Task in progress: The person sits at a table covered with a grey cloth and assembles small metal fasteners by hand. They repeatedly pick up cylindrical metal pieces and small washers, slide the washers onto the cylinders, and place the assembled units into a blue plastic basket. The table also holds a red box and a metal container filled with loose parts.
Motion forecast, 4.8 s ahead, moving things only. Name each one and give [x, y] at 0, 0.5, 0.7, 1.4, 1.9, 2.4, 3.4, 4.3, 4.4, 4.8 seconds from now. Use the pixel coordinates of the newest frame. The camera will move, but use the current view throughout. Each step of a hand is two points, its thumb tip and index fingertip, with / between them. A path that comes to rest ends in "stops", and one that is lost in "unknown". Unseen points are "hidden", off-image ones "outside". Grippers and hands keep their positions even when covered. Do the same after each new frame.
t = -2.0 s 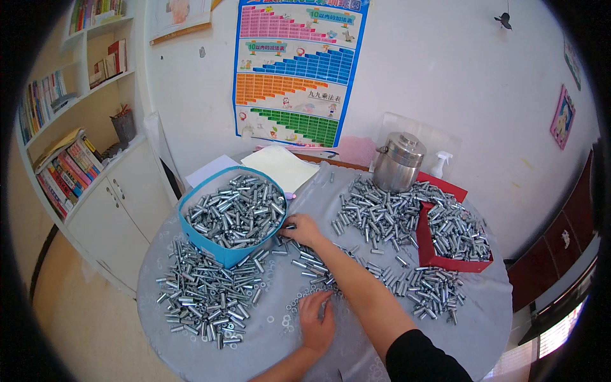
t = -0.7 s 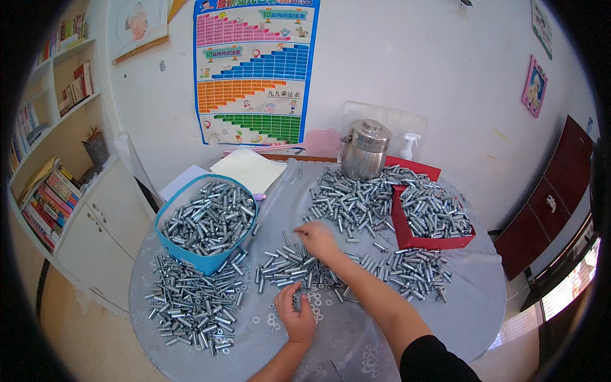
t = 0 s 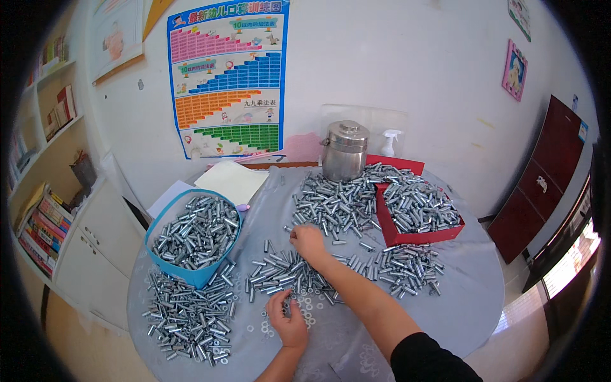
steel anchor bolt: hidden hidden hidden hidden hidden hidden hidden [318, 297] [321, 297] [299, 318]
left hand: [294, 303]/[290, 292] [292, 303]/[289, 293] [292, 302]/[289, 292] [294, 303]/[290, 293] [297, 304]/[293, 294] [299, 302]/[296, 293] [304, 301]/[305, 293] [321, 298]/[314, 297] [321, 301]/[315, 298] [312, 316]/[306, 311]
right hand: [292, 240]/[295, 236] [325, 313]/[321, 309] [310, 279]/[308, 275] [263, 267]/[258, 262] [280, 243]/[285, 225] [300, 222]/[298, 211] [353, 308]/[353, 302] [357, 302]/[356, 295] stops

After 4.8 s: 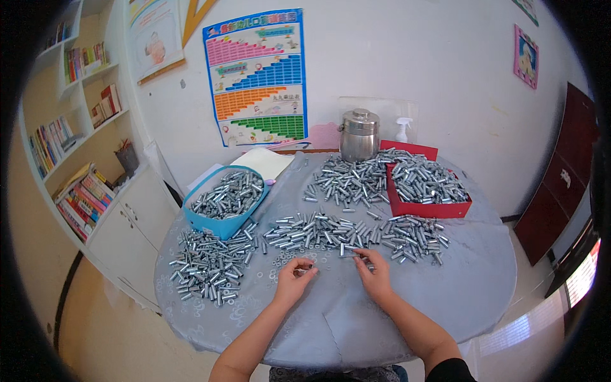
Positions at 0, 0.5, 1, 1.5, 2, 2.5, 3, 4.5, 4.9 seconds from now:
silver metal sleeve: [361, 256] [327, 261] [315, 272] hidden hidden hidden hidden [306, 268] [309, 264]
left hand: [316, 269]/[311, 265] [320, 277]/[314, 270] [319, 278]/[313, 267] [300, 266]/[297, 257] [297, 264]/[292, 257] [298, 265]/[294, 259] [296, 264]/[292, 258] [294, 266]/[295, 266] [299, 268]/[301, 268]
right hand: [357, 260]/[356, 251] [332, 255]/[329, 249] [321, 270]/[316, 262] [327, 266]/[327, 259] [326, 266]/[326, 256] [326, 266]/[325, 255] [324, 266]/[323, 256] [317, 272]/[316, 266] [327, 257]/[325, 251]

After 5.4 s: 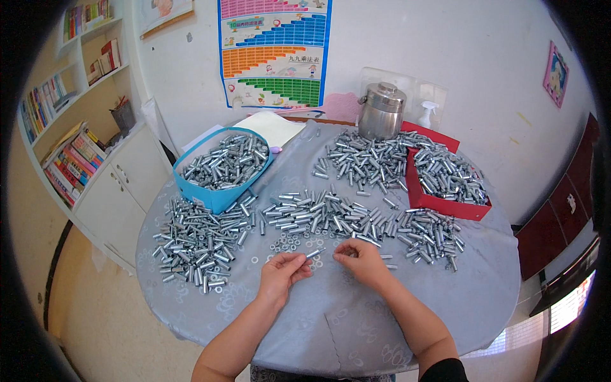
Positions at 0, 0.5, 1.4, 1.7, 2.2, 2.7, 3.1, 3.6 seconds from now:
steel anchor bolt: [309, 256] [315, 259] [280, 238] [292, 244] [299, 249] stops
silver metal sleeve: [313, 254] [319, 257] [282, 234] [294, 242] [301, 247] stops
small flat washer: [336, 254] [328, 253] [286, 230] [300, 237] [309, 243] stops
small hex nut: hidden hidden [298, 253] [313, 237] [313, 242] stops
left hand: [301, 257]/[302, 256] [306, 259]/[309, 260] [271, 239]/[275, 239] [283, 244]/[285, 245] [288, 248]/[290, 250] stops
right hand: [336, 258]/[337, 253] [334, 253]/[329, 248] [300, 257]/[300, 250] [317, 244]/[315, 234] [316, 245]/[313, 239] [319, 239]/[312, 246] [326, 232]/[314, 245] [314, 243]/[306, 241]

